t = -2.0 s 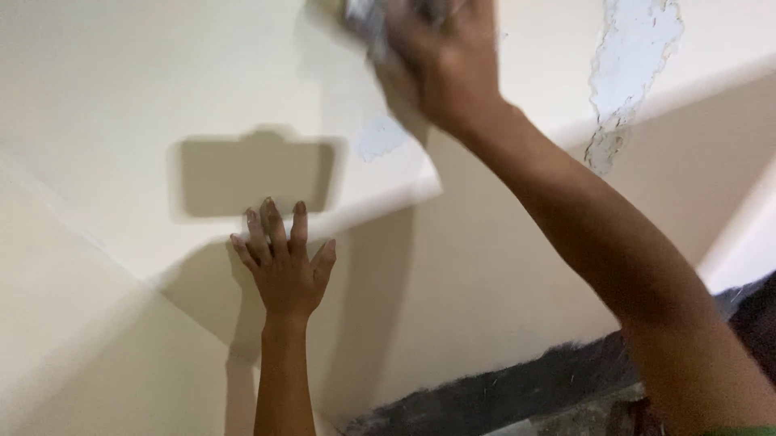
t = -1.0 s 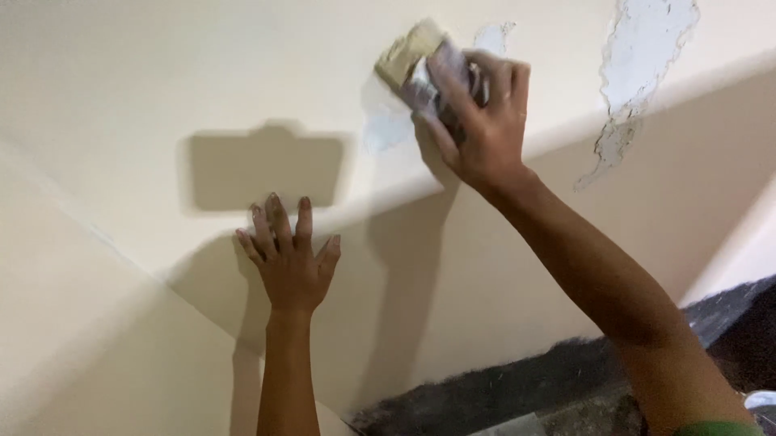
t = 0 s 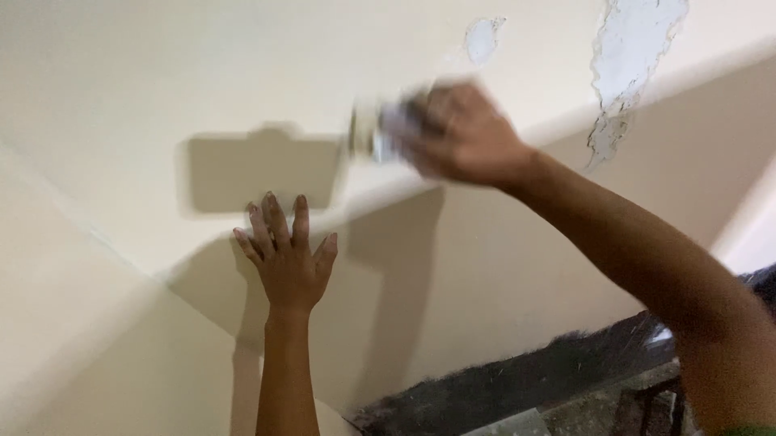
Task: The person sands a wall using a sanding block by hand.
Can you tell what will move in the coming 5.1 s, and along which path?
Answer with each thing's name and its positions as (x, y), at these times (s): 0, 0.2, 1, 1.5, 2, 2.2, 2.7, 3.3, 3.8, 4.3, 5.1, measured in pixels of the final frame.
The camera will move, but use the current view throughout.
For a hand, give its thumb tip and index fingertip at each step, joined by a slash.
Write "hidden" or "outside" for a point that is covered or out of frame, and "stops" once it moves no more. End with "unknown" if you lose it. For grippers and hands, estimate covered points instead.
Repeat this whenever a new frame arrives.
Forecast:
worn block-like brush with cream bristles: (388, 130) (366, 145) (407, 65) (387, 55) (353, 78) (368, 241) (399, 202) (454, 100) (415, 149) (424, 81) (451, 130)
left hand: (333, 236)/(299, 200) (333, 234)/(299, 197) (334, 236)/(302, 200) (331, 242)/(298, 204) (305, 262)/(277, 201) (304, 260)/(279, 200) (310, 258)/(283, 201) stops
right hand: (406, 151)/(385, 130) (385, 153)/(366, 129) (391, 131)/(400, 94) (402, 117)/(392, 79) (377, 134)/(355, 100) (387, 231)/(356, 227) (414, 194)/(401, 183) (436, 152)/(442, 119) (410, 170)/(419, 135) (407, 126)/(436, 79) (435, 153)/(480, 121)

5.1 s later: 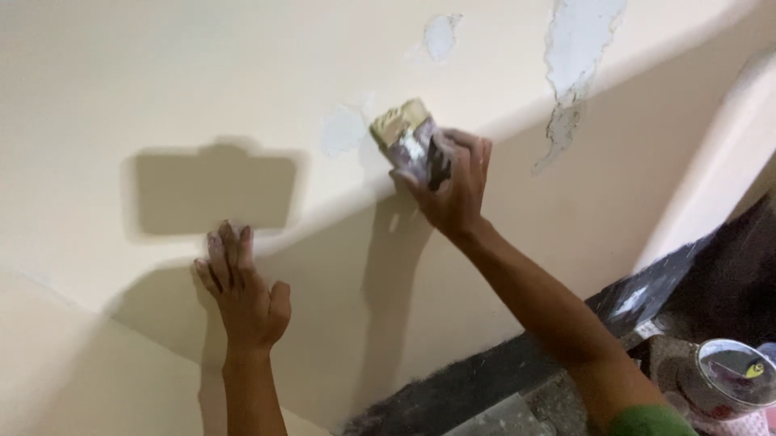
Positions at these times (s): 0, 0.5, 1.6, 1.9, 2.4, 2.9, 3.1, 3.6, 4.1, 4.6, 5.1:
worn block-like brush with cream bristles: (412, 145) (487, 78) (465, 101) (478, 73) (446, 118) (450, 48) (422, 133) (444, 82) (472, 69) (459, 66) (435, 150)
left hand: (273, 284)/(245, 233) (278, 276)/(246, 224) (290, 283)/(262, 251) (318, 273)/(284, 246) (330, 242)/(282, 219) (328, 235)/(285, 209) (326, 232)/(283, 205) stops
right hand: (398, 169)/(439, 135) (460, 110)/(507, 79) (482, 123)/(492, 73) (501, 96)/(510, 56) (450, 152)/(465, 99) (427, 109)/(470, 64) (419, 158)/(443, 110) (457, 124)/(469, 84) (469, 118)/(487, 71) (460, 109)/(472, 65) (464, 133)/(445, 124)

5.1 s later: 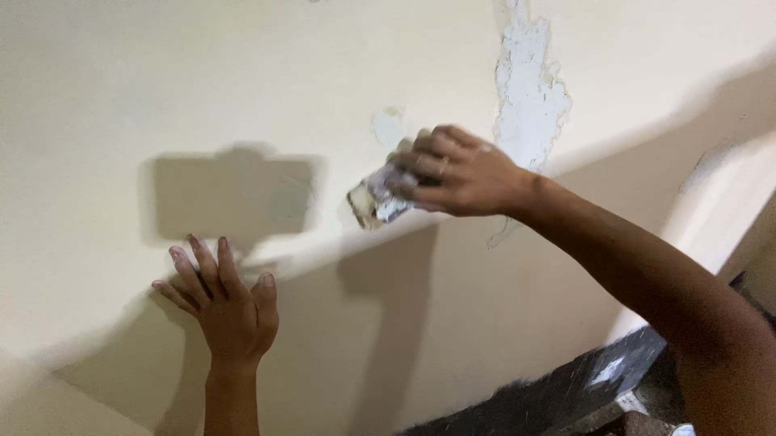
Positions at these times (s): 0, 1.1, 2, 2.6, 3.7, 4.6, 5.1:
worn block-like brush with cream bristles: (386, 196) (392, 184) (393, 181) (367, 219) (424, 134) (380, 187) (385, 208)
left hand: (265, 275)/(222, 244) (265, 278)/(222, 246) (267, 279)/(223, 247) (266, 281)/(222, 248) (269, 283)/(222, 253) (271, 288)/(226, 257) (266, 292)/(221, 260)
right hand: (414, 182)/(395, 171) (408, 205)/(414, 167) (419, 196)/(407, 150) (395, 209)/(378, 196) (411, 167)/(452, 125) (363, 212)/(406, 157) (360, 229)/(402, 175)

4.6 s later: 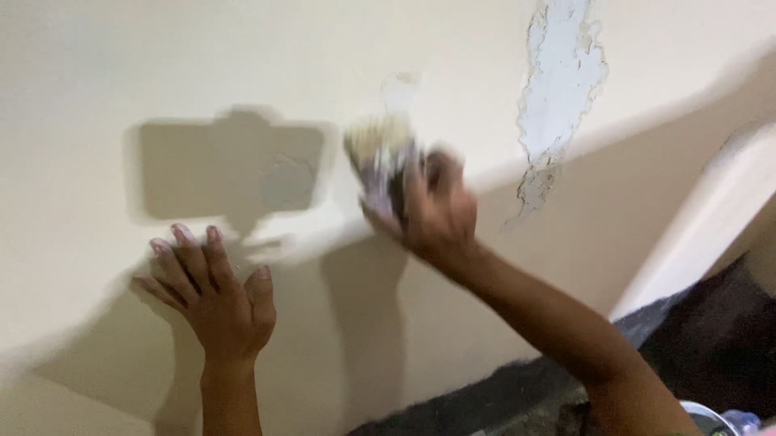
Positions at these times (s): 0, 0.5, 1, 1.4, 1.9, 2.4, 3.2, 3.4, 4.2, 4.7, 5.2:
worn block-like brush with cream bristles: (384, 163) (388, 188) (386, 221) (386, 112) (449, 84) (425, 65) (449, 161) (429, 206) (477, 259) (517, 206) (550, 191)
left hand: (260, 269)/(211, 234) (254, 273)/(204, 237) (251, 265)/(207, 228) (255, 259)/(217, 221) (258, 254)/(221, 214) (263, 250)/(228, 208) (270, 252)/(229, 212) (269, 254)/(223, 214) (305, 258)/(248, 227) (417, 282)/(367, 243) (414, 287)/(366, 251)
right hand: (364, 191)/(416, 130) (360, 210)/(410, 152) (373, 234)/(405, 190) (406, 130)/(425, 95) (429, 146)/(447, 129) (408, 127)/(429, 73) (442, 204)/(456, 178) (436, 238)/(441, 212) (478, 271)/(495, 251) (512, 223)/(547, 197) (555, 197)/(572, 179)

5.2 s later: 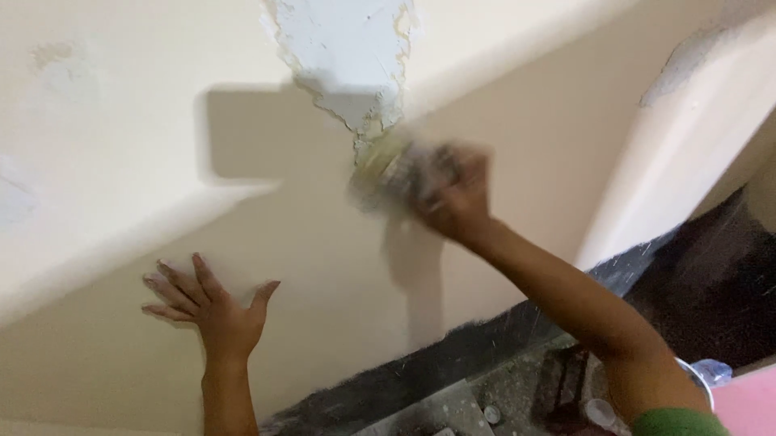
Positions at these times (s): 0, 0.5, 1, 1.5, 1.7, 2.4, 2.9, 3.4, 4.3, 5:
worn block-like brush with cream bristles: (400, 172) (349, 193) (348, 200) (358, 157) (350, 187) (385, 211) (444, 165) (408, 205) (396, 216) (350, 248)
left hand: (276, 285)/(192, 258) (270, 271)/(183, 244) (271, 267)/(186, 239) (270, 267)/(188, 238) (271, 266)/(188, 237) (268, 266)/(185, 237) (270, 268)/(186, 240) (273, 266)/(191, 237) (271, 269)/(188, 241) (273, 272)/(197, 241)
right hand: (413, 178)/(419, 157) (380, 190)/(367, 172) (371, 207)/(359, 186) (374, 190)/(374, 156) (369, 204)/(362, 179) (389, 222)/(390, 197) (428, 197)/(430, 189) (427, 201)/(433, 180) (407, 214)/(421, 191) (369, 245)/(379, 227)

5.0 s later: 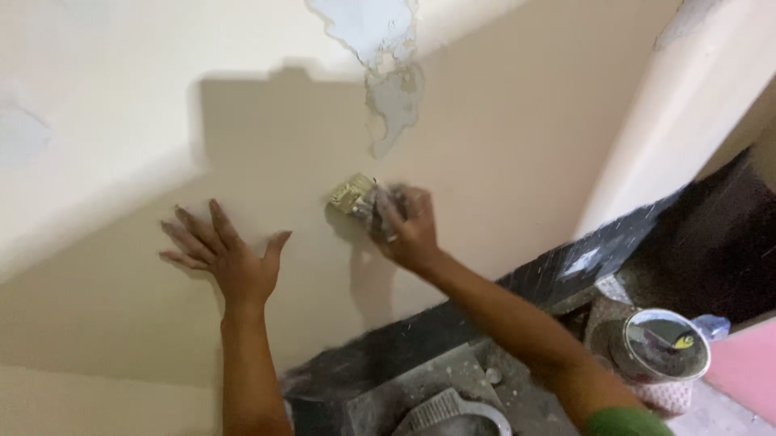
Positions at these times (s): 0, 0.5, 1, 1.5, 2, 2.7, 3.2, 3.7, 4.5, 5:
worn block-like brush with cream bristles: (365, 205) (461, 141) (465, 45) (467, 27) (472, 25) outside (461, 58) (476, 46) outside outside
left hand: (288, 233)/(212, 202) (287, 234)/(213, 203) (293, 237)/(220, 209) (298, 235)/(227, 209) (295, 237)/(225, 209) (298, 231)/(232, 202) (301, 227)/(237, 198) (304, 235)/(242, 203) (304, 225)/(242, 193) (302, 227)/(240, 194)
right hand: (383, 202)/(394, 182) (445, 158)/(471, 131) (451, 72)/(480, 27) (460, 59)/(484, 12) (488, 51)/(491, 14) (486, 42)/outside (480, 64)/(482, 35) (438, 82)/(490, 46) outside outside

